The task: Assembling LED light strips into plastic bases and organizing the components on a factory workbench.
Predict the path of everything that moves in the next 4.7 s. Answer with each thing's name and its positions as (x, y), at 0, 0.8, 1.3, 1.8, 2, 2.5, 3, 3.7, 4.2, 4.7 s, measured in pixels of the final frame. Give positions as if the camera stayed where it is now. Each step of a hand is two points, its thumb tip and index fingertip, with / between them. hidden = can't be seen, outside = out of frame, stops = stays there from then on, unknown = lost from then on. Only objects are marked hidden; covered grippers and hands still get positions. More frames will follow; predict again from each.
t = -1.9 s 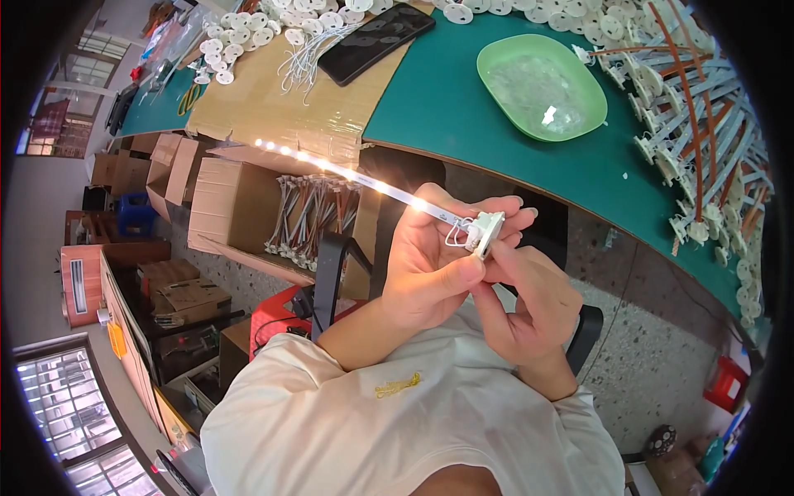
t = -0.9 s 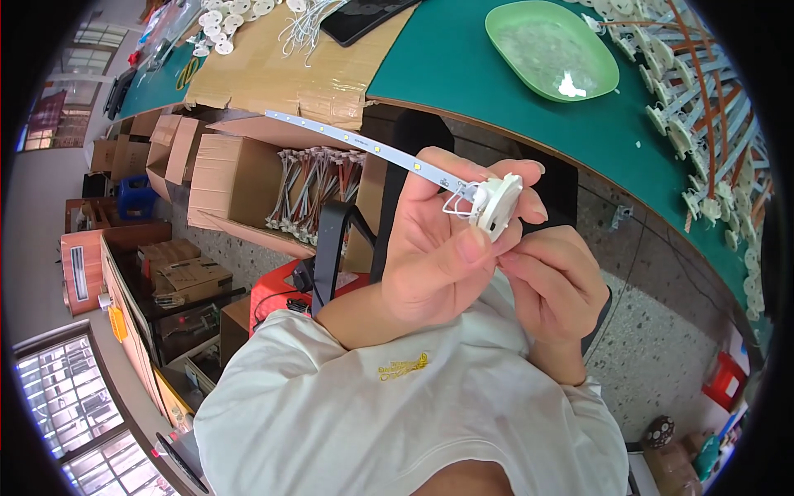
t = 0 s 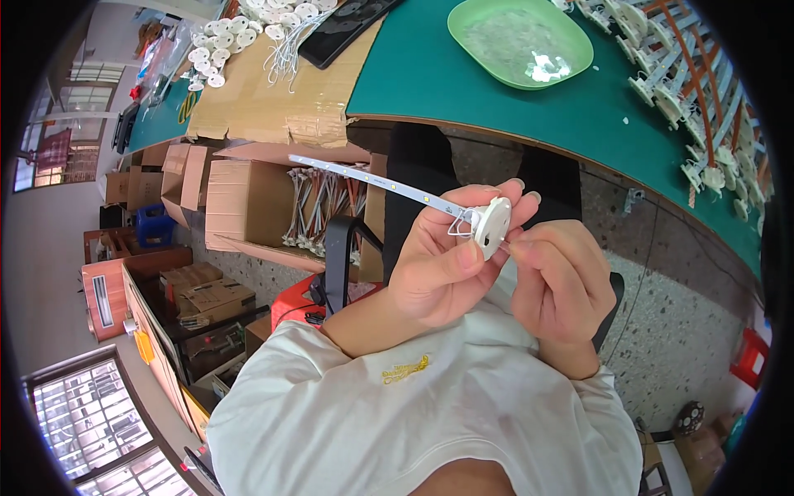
LED strip with round white base: (397, 187) (353, 151) (161, 54) hidden hidden hidden hidden hidden hidden hidden
LED strip with round white base: (700, 74) (700, 74) (700, 74) (700, 74) (700, 74) (698, 44) hidden (471, 27) (394, 43) (229, 52)
left hand: (459, 268)/(484, 184) (474, 251)/(487, 180) (175, 65)/(176, 65) (217, 21)/(208, 21) (371, 33)/(373, 50) (428, 51)/(427, 68) (601, 266)/(610, 186) (442, 231)/(503, 180) (391, 229)/(457, 183) (250, 102)/(264, 78)
right hand: (516, 245)/(525, 244) (496, 224)/(499, 227) (626, 110)/(626, 105) (597, 102)/(601, 102) (622, 107)/(626, 107) (716, 131)/(725, 135) (666, 169)/(674, 177) (499, 241)/(509, 228) (472, 245)/(460, 216) (528, 162)/(531, 148)

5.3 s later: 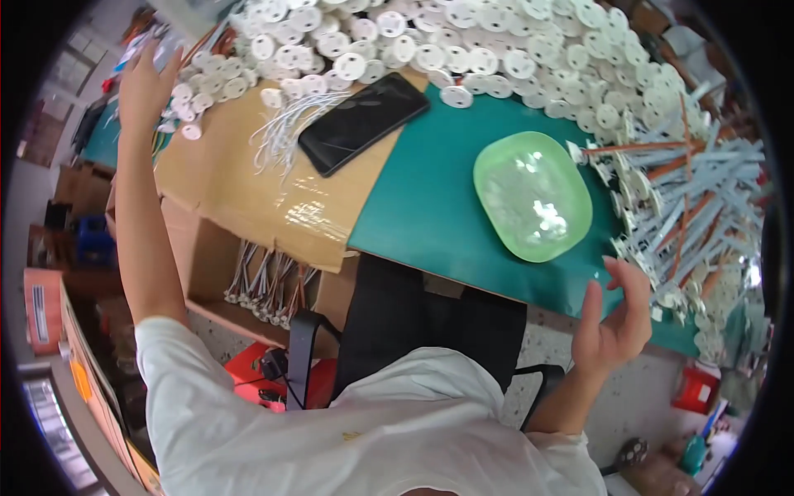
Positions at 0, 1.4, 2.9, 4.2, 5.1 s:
LED strip with round white base: hidden (305, 121) (323, 163) (341, 336) (387, 377)
left hand: (186, 53)/(167, 42) (256, 166)/(230, 157) (474, 258)/(478, 208) (476, 370)/(463, 322) (433, 462)/(451, 384)
right hand: (593, 285)/(612, 267) (534, 328)/(551, 312) (544, 252)/(546, 238) (577, 231)/(582, 217) (480, 356)/(486, 348)

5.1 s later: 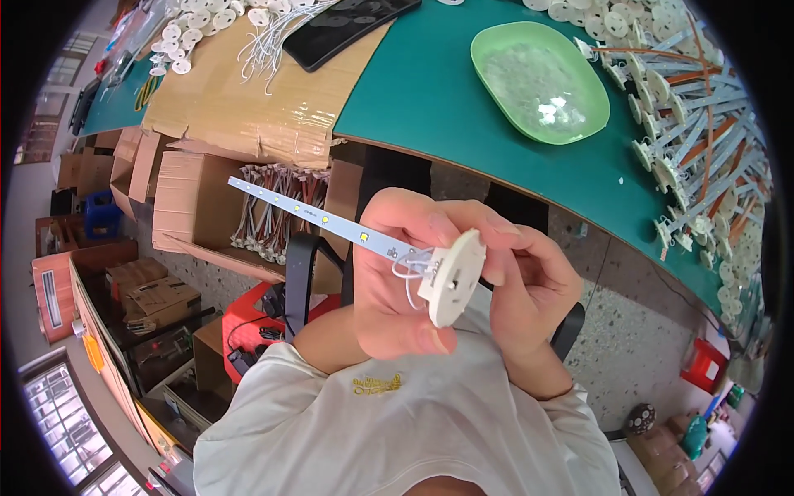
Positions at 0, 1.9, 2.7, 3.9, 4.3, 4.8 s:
LED strip with round white base: (341, 227) (310, 235) (281, 185) hidden hidden hidden
left hand: (422, 384)/(442, 240) (438, 333)/(434, 247) (452, 292)/(454, 218) (285, 12)/(283, 2) (443, 98)/(437, 96) (626, 52)/(642, 49)
right hand: (489, 251)/(496, 237) (474, 289)/(477, 284) (471, 270)/(474, 274) (687, 199)/(696, 198) (696, 179)/(707, 177) (670, 96)/(684, 72)

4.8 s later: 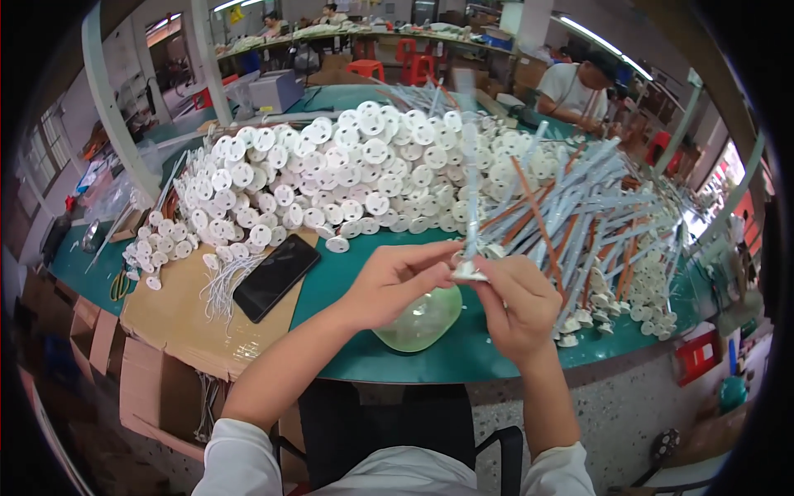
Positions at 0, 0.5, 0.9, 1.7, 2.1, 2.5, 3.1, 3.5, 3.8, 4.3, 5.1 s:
LED strip with round white base: (471, 180) (363, 239) (270, 286) (329, 388) (299, 363) (302, 330) (368, 197) (355, 194) (304, 214) (311, 248) (319, 253)
left hand: (444, 271)/(462, 252) (382, 347)/(396, 318) (345, 383)/(342, 346) (375, 477)/(381, 437) (366, 477)/(367, 433) (371, 445)/(367, 399) (400, 239)/(388, 215) (392, 244)/(382, 218) (379, 257)/(366, 224) (383, 285)/(383, 212) (394, 284)/(401, 239)
right hand: (486, 277)/(488, 257) (407, 340)/(396, 320) (420, 358)/(415, 348) (396, 460)/(392, 460) (387, 456)/(383, 452) (388, 428)/(383, 421) (407, 338)/(398, 328) (407, 300)/(397, 294) (419, 262)/(416, 256) (407, 284)/(410, 276) (414, 275)/(412, 267)

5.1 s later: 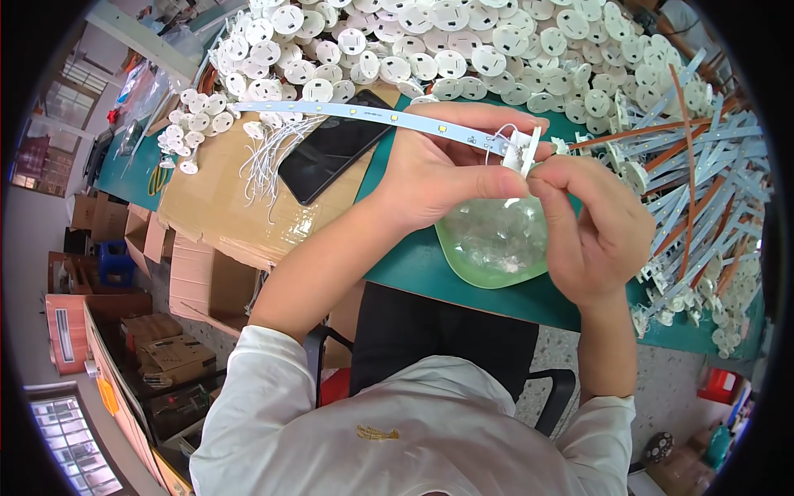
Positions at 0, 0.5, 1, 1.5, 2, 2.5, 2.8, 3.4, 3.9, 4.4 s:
LED strip with round white base: (395, 118) (364, 111) hidden hidden hidden hidden hidden hidden hidden hidden
LED strip with round white base: hidden hidden hidden hidden hidden (702, 260) (723, 288) (646, 42) (554, 20) (557, 25)
left hand: (515, 188)/(529, 118) (509, 174)/(518, 114) (204, 89)/(196, 82) (163, 117)/(151, 112) (537, 92)/(526, 84) (525, 121)/(513, 121) (523, 125)/(510, 125) (551, 192)/(587, 169) (545, 130)/(566, 127) (547, 135)/(564, 134)
right hand: (543, 178)/(545, 168) (524, 171)/(535, 163) (547, 165)/(550, 166) (612, 311)/(629, 310) (683, 227)/(693, 231) (696, 268)/(699, 276) (719, 291)/(717, 290) (645, 65)/(633, 55) (560, 155)/(573, 122) (575, 158)/(581, 134)

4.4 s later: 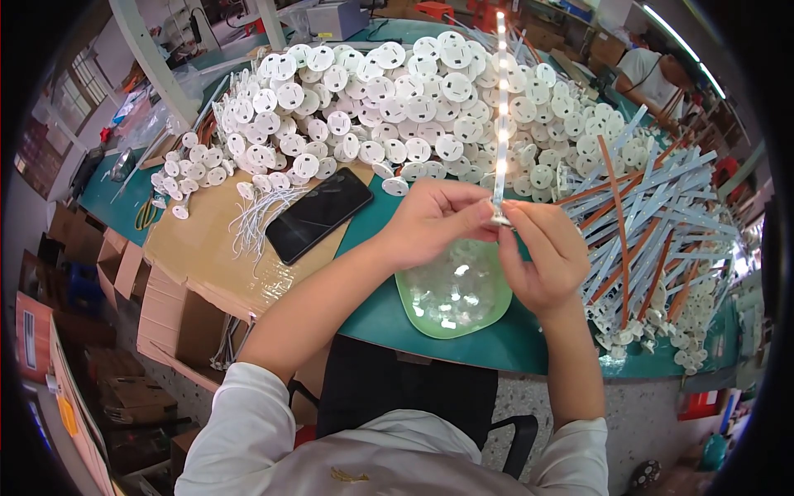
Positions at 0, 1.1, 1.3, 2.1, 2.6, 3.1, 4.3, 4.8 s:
LED strip with round white base: (502, 118) (459, 139) (465, 147) (384, 170) (403, 186) (396, 182) (391, 174) hidden
left hand: (489, 208)/(505, 206) (460, 182)/(464, 126) (476, 214)/(496, 153) (475, 236)/(487, 173) (462, 238)/(489, 170) (461, 235)/(482, 168) (484, 240)/(490, 197) (246, 127)/(233, 137)
right hand: (512, 225)/(514, 206) (440, 313)/(437, 299) (455, 302)/(451, 291) (522, 219)/(521, 210) (450, 265)/(450, 246) (464, 255)/(467, 245) (502, 237)/(508, 231) (502, 213)/(502, 206)

